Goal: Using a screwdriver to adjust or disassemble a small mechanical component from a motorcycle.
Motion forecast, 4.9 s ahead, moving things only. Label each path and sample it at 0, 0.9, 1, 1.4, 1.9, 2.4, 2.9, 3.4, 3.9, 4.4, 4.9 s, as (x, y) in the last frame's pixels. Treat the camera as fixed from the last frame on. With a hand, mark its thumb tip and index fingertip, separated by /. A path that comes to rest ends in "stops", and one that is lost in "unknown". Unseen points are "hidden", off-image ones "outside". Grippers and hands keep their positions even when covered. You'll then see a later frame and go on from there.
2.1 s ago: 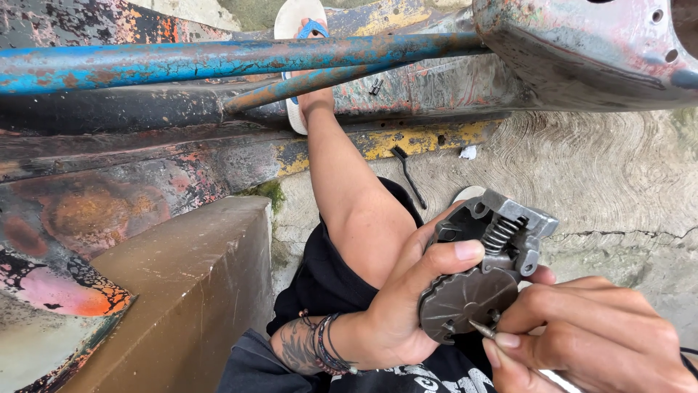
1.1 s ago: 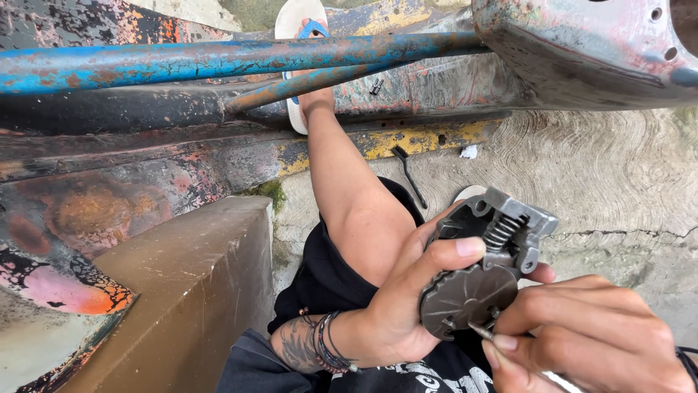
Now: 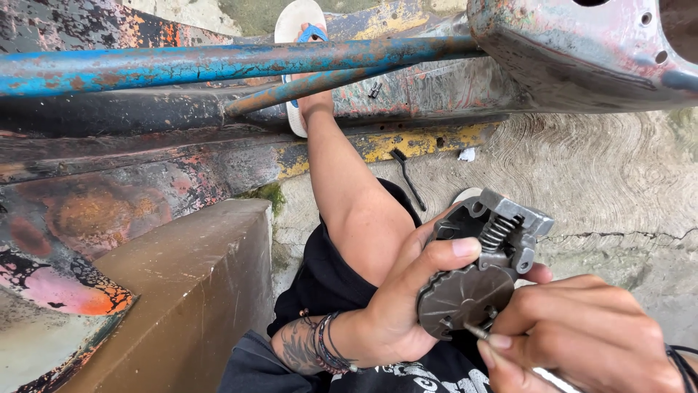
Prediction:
left hand: (475, 243)/(500, 227) (465, 242)/(500, 228) (461, 242)/(495, 225) (465, 245)/(489, 226) (464, 245)/(494, 214) (462, 245)/(495, 206) (461, 247)/(496, 203) (459, 246)/(494, 205) (464, 250)/(499, 206) (469, 254)/(503, 209) (476, 253)/(505, 211)
right hand: (489, 333)/(523, 360) (493, 352)/(499, 347) (488, 339)/(505, 328) (480, 344)/(513, 348) (476, 339)/(506, 343) (476, 338)/(512, 346) (475, 332)/(510, 349) (475, 336)/(515, 352) (483, 328)/(524, 354) (492, 333)/(529, 357) (498, 336)/(538, 363)

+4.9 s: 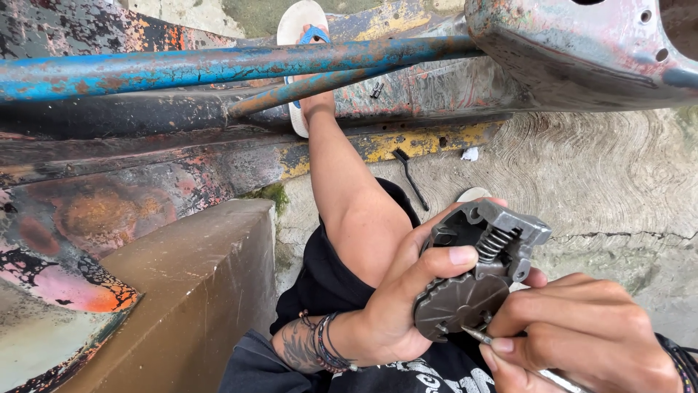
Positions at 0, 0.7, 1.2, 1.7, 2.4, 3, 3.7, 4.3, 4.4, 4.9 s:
thin metal screwdriver: (530, 365) (531, 358) (528, 364) (531, 366) (531, 373) (531, 367) (533, 368) (542, 365) (540, 374) (549, 370)
right hand: (491, 333)/(531, 360) (479, 313)/(524, 350) (492, 327)/(533, 362) (490, 330)/(530, 358) (493, 334)/(538, 369) (483, 325)/(525, 359) (488, 326)/(528, 357) (479, 331)/(525, 352) (486, 336)/(539, 363) (485, 333)/(544, 366)

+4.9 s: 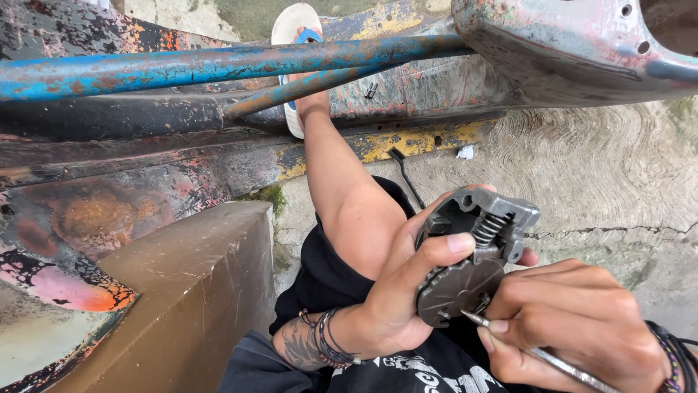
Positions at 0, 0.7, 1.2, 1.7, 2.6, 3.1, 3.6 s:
grey metal assembly with spring: (474, 258) (476, 264) (474, 262) (471, 257) (457, 256) (463, 260) (467, 260)
thin metal screwdriver: (538, 351) (530, 355) (532, 359) (534, 358) (473, 327) (517, 348) (530, 355)
left hand: (465, 238)/(491, 197) (468, 249)/(496, 206) (466, 241)/(495, 203) (464, 236)/(487, 221) (448, 237)/(479, 194) (451, 239)/(484, 195) (459, 240)/(489, 194)
right hand: (476, 318)/(534, 349) (485, 317)/(525, 346) (483, 329)/(517, 349) (487, 336)/(522, 352) (469, 328)/(506, 349) (474, 329)/(503, 341) (482, 332)/(522, 344)

